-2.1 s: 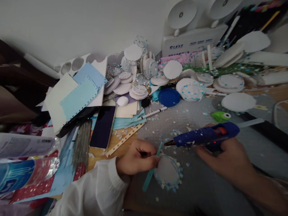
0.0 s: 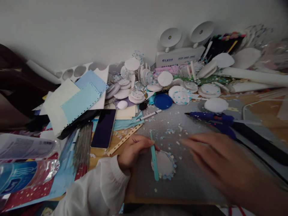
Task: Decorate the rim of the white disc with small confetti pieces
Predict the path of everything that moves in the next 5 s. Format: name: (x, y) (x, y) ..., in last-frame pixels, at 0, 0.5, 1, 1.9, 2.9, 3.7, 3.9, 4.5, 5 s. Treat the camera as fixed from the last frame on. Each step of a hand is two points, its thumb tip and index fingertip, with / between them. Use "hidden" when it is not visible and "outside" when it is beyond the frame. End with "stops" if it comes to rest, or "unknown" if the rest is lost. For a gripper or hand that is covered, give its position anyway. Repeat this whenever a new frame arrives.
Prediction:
teal tweezers: (154, 158) (158, 140) (185, 134) (185, 139) (180, 138) (178, 137) (178, 138) (182, 139) (188, 142)
left hand: (153, 141)/(155, 152) (154, 137)/(146, 154) (161, 149)/(162, 151) (161, 149)/(162, 151) (161, 150)/(164, 151) (161, 151)/(164, 151) (161, 150)/(163, 151) (159, 149)/(160, 150) (159, 149)/(160, 151)
right hand: (194, 155)/(182, 143) (169, 154)/(158, 150) (179, 134)/(182, 135) (179, 142)/(179, 142) (176, 139)/(177, 138) (176, 137)/(175, 137) (176, 138)/(176, 138) (178, 140)/(179, 140) (181, 145)/(182, 144)

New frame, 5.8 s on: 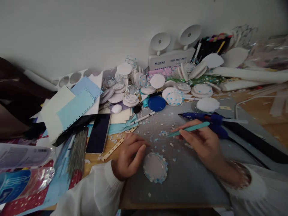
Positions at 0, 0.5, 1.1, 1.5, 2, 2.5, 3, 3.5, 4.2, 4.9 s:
teal tweezers: (188, 130) (190, 135) (183, 136) (186, 134) (186, 132) (182, 135) (174, 140) (174, 138) (174, 142) (175, 142)
left hand: (144, 147)/(152, 149) (128, 136)/(129, 156) (131, 139)/(126, 156) (140, 143)/(140, 159) (140, 144)/(140, 160) (148, 145)/(150, 144) (155, 152)/(154, 142) (152, 148)/(153, 148) (154, 150)/(154, 150) (154, 149)/(153, 150)
right hand: (181, 130)/(180, 131) (182, 137)/(180, 137) (179, 139)/(177, 141) (179, 138)/(177, 139) (178, 135)/(175, 134) (175, 139)/(178, 136) (170, 143)/(173, 141) (170, 141)/(173, 138) (168, 145)/(171, 143) (170, 144)/(174, 143)

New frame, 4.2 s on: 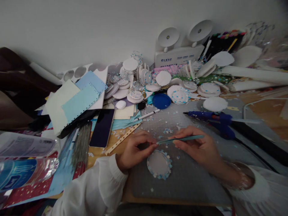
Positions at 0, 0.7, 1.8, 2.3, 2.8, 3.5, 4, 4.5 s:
blue hot glue gun: (213, 118) (213, 118) (213, 118) (213, 118) (213, 118) (213, 118) (213, 119) (216, 109)
teal tweezers: (180, 139) (181, 139) (198, 139) (203, 157) (208, 179) (144, 155) (147, 165) (141, 156)
left hand: (159, 146)/(158, 146) (158, 146)/(158, 146) (147, 139)/(150, 147) (156, 153)/(163, 152) (157, 155)/(166, 150) (147, 139)/(147, 152) (159, 153)/(151, 164) (154, 143)/(146, 156)
right hand: (174, 142)/(177, 140) (175, 140)/(179, 140) (185, 139)/(190, 140) unknown

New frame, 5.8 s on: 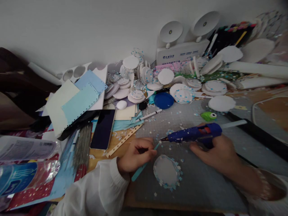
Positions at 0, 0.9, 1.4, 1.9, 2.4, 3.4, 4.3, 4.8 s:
blue hot glue gun: (198, 134) (222, 124) stops
teal tweezers: (145, 163) (147, 162) (149, 158) (196, 127) (185, 139) (182, 139) (211, 124) (185, 140)
left hand: (161, 152)/(148, 163) (152, 143)/(155, 154) (150, 140)/(150, 149) (161, 152)/(156, 158) (161, 158)/(156, 164) stops
right hand: (193, 139)/(195, 132) (232, 155)/(234, 151) (150, 154)/(148, 152) (188, 128)/(187, 129) (180, 139)/(180, 142) (178, 139)/(178, 141) (195, 128)/(201, 124) (181, 141)/(182, 141)

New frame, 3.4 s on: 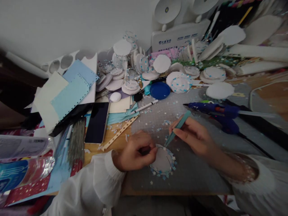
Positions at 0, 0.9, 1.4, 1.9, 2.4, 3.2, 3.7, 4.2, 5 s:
teal tweezers: (177, 129) (207, 112) (180, 130) (178, 132) (177, 132) (183, 124) (176, 132) (174, 137) (176, 142)
left hand: (156, 149)/(151, 156) (156, 148)/(151, 155) (156, 148)/(150, 155) (156, 149)/(151, 157) (156, 149)/(150, 157) (157, 146)/(155, 149) (154, 139)/(151, 140) (153, 147)/(148, 148) (151, 153)/(147, 154)
right hand: (173, 129)/(173, 131) (190, 117)/(197, 112) (176, 131)/(177, 130) (171, 135)/(175, 133) (171, 136)/(175, 133) (179, 128)/(182, 124) (171, 139)/(174, 134) (172, 142)/(177, 138) (174, 149)/(179, 143)

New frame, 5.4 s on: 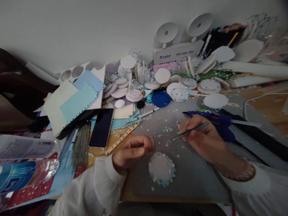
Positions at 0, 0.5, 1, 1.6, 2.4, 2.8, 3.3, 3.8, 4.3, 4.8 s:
teal tweezers: (189, 131) (172, 139) (174, 144) (184, 131) (193, 127) (181, 136) (185, 133) (185, 138) (187, 130) (182, 130)
white disc with confetti rim: (162, 169) (158, 167) (162, 175) (163, 164) (156, 164) (158, 169) stops
left hand: (146, 151)/(144, 154) (144, 137)/(146, 143) (131, 119)/(131, 127) (140, 125)/(137, 121) (156, 153)/(150, 161) (158, 156)/(155, 161) (152, 141)/(156, 142) (152, 140)/(155, 142) (159, 146)/(160, 138) (156, 140)/(159, 141)
right hand: (188, 135)/(188, 134) (167, 140)/(169, 140) (168, 146)/(171, 148) (180, 131)/(180, 131) (185, 127)/(188, 128) (176, 138)/(178, 140) (178, 135)/(180, 137) (179, 140)/(179, 142) (181, 130)/(186, 133) (178, 130)/(182, 131)

